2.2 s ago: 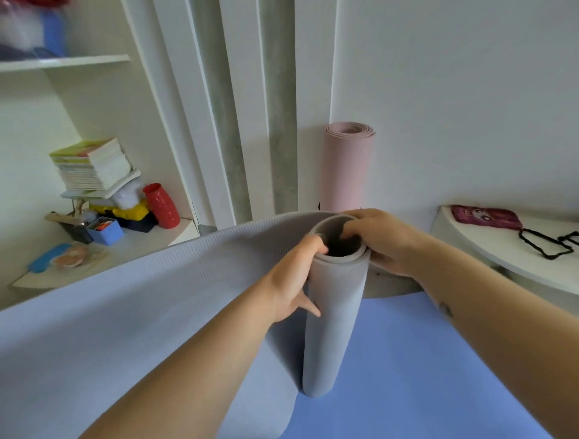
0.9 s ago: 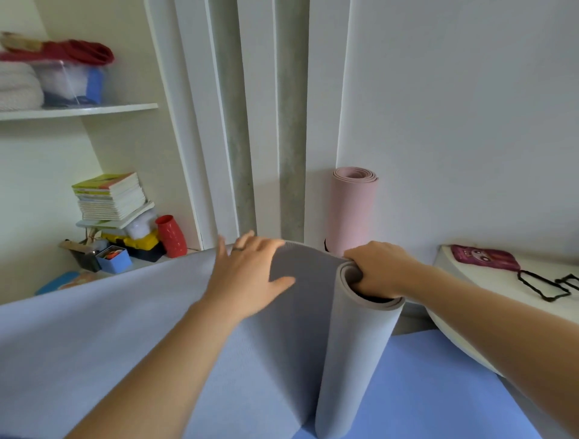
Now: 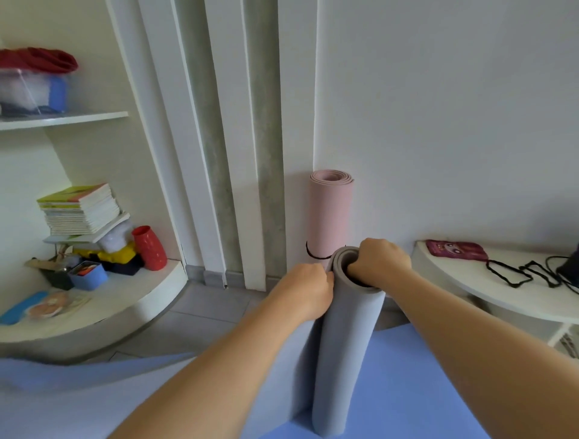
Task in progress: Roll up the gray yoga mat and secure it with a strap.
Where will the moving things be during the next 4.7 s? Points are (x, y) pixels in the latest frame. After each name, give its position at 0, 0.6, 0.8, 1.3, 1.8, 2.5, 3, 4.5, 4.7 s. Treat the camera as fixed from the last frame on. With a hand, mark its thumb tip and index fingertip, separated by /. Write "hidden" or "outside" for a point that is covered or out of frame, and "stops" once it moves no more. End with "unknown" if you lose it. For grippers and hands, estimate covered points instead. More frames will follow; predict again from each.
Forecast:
gray yoga mat: (344, 342) (349, 365) (355, 367) (343, 356) (341, 367) (348, 380) (331, 375) (312, 341) (303, 348)
left hand: (325, 268)/(317, 284) (343, 297)/(336, 297) (341, 295)/(336, 300) (310, 294)/(302, 307) (330, 303)/(319, 321) (325, 302)/(316, 318) (289, 302)/(280, 310) (270, 295)/(260, 303) (253, 286)/(255, 287)
right hand: (357, 261)/(364, 262) (342, 290)/(322, 260) (341, 293)/(351, 294) (337, 266)/(345, 264) (345, 289)/(345, 271) (324, 300)/(326, 298) (323, 281)/(331, 276) (300, 265)/(306, 249) (301, 264)/(300, 251)

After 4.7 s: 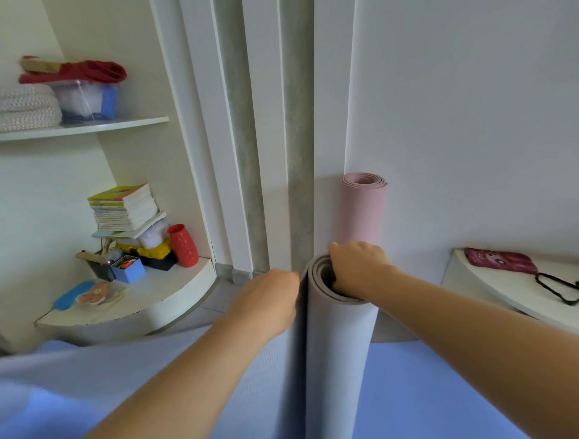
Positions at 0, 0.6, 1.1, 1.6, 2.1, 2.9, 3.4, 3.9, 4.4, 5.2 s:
gray yoga mat: (337, 353) (315, 434) outside (324, 393) (319, 394) (327, 385) (325, 392) (338, 393) (352, 394) (351, 383)
left hand: (288, 287)/(289, 288) (301, 337)/(272, 348) (305, 366)/(282, 381) (278, 312)/(277, 323) (327, 312)/(294, 325) (290, 331)/(273, 345) (285, 324)/(284, 337) (332, 321)/(318, 327) (331, 313)/(330, 307) (337, 289)/(319, 323)
right hand: (336, 267)/(334, 254) (321, 330)/(336, 328) (310, 367)/(324, 365) (336, 281)/(341, 275) (337, 294)/(343, 280) (316, 289)/(322, 274) (313, 290)/(317, 278) (346, 291)/(348, 281) (327, 313)/(329, 298) (346, 280)/(357, 274)

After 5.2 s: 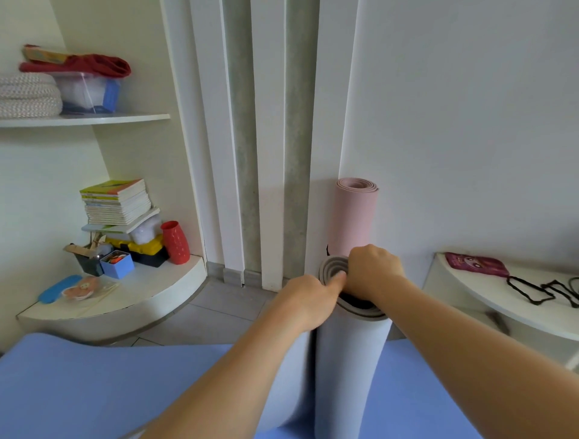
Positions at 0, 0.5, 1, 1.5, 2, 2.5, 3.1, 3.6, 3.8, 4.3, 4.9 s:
gray yoga mat: (347, 360) (352, 365) (353, 354) (373, 371) (386, 375) (313, 337) (282, 347) (279, 367) (277, 368) (290, 350) (300, 368)
left hand: (337, 276)/(320, 306) (332, 298)/(328, 306) (344, 276)/(312, 310) (353, 303)/(334, 310) (343, 301)/(324, 319) (293, 247)/(289, 264) (272, 285)/(284, 263) (268, 282)/(262, 276) (233, 301)/(210, 312) (264, 272)/(254, 293) (280, 303)/(284, 296)
right hand: (344, 271)/(353, 266) (333, 303)/(336, 292) (343, 273)/(358, 270) (370, 308)/(352, 265) (372, 298)/(379, 289) (326, 269)/(337, 258) (297, 282)/(310, 272) (264, 302)/(279, 291) (261, 301)/(273, 287) (292, 275)/(301, 261) (272, 315)/(275, 293)

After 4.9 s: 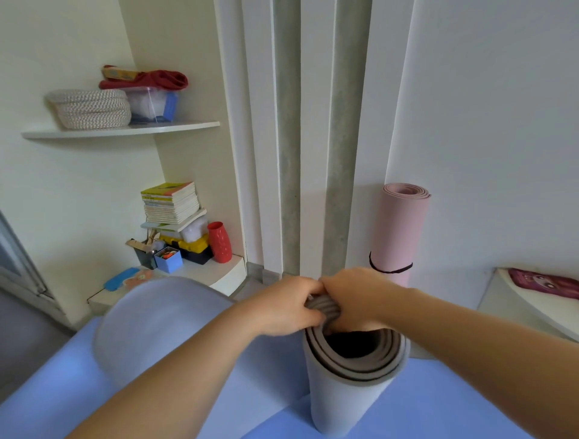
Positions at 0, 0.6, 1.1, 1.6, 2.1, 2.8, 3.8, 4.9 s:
gray yoga mat: (347, 382) (350, 362) (360, 350) (370, 367) (369, 354) (347, 372) (318, 361) (317, 374)
left hand: (327, 312)/(332, 304) (300, 290)/(283, 302) (352, 292)/(334, 286) (359, 297)/(354, 281) (313, 303)/(317, 314) (316, 320)/(342, 283) (297, 298)/(273, 280) (326, 329)/(292, 317)
right hand: (319, 323)/(321, 300) (334, 292)/(349, 284) (362, 273)/(371, 269) (347, 305)/(358, 285) (358, 276)/(377, 270) (329, 280)/(354, 277) (342, 321)/(355, 316) (352, 315)/(322, 261)

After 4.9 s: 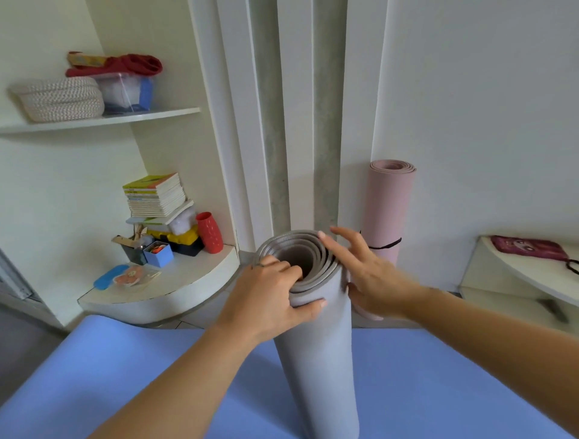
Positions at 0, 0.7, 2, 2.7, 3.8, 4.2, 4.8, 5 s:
gray yoga mat: (317, 342) (429, 328) (501, 224) (484, 223) (428, 230) (439, 228) (435, 231) (431, 228)
black elastic strap: (574, 266) hidden outside (498, 187) (441, 202) (452, 202) (444, 195) (431, 202)
left hand: (323, 299)/(289, 291) (461, 264)/(405, 247) (507, 199)/(492, 193) (482, 199)/(460, 198) (427, 215)/(418, 202) (457, 188)/(439, 189) (426, 189)/(426, 187) (396, 200)/(403, 198)
right hand: (347, 286)/(315, 234) (465, 265)/(441, 224) (575, 283)/(574, 286) (494, 197)/(495, 184) (441, 230)/(439, 205) (448, 226)/(455, 205) (447, 229)/(442, 206) (443, 226)/(440, 210)

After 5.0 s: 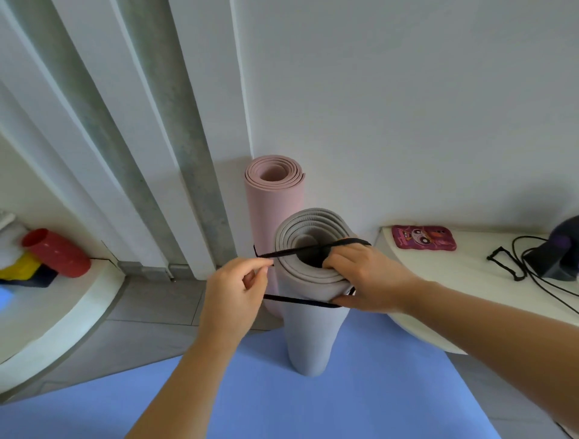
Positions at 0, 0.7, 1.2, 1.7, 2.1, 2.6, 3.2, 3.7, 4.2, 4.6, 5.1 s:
gray yoga mat: (312, 297) (309, 303) (304, 310) (293, 291) (286, 293) (298, 288) (298, 290) (292, 290) (300, 289) (314, 287) (309, 281)
black elastic strap: (308, 273) (307, 270) (306, 332) (294, 304) (283, 309) (306, 290) (319, 272) (305, 305) (308, 309) (320, 304) (311, 303)
left hand: (262, 267)/(273, 263) (291, 225)/(295, 243) (310, 247)/(304, 262) (257, 290)/(256, 285) (258, 289)/(265, 272) (292, 239)/(286, 219) (311, 261)/(294, 248) (299, 265)/(282, 259) (313, 262)/(294, 253) (302, 251)/(302, 232) (284, 275)/(289, 273)
right hand: (327, 293)/(324, 266) (331, 315)/(326, 285) (346, 308)/(331, 287) (325, 276)/(311, 250) (316, 279)/(301, 249) (318, 271)/(307, 223) (323, 253)/(323, 259) (326, 292)/(336, 297) (322, 298)/(318, 302) (316, 263)/(312, 236) (308, 265)/(314, 239)

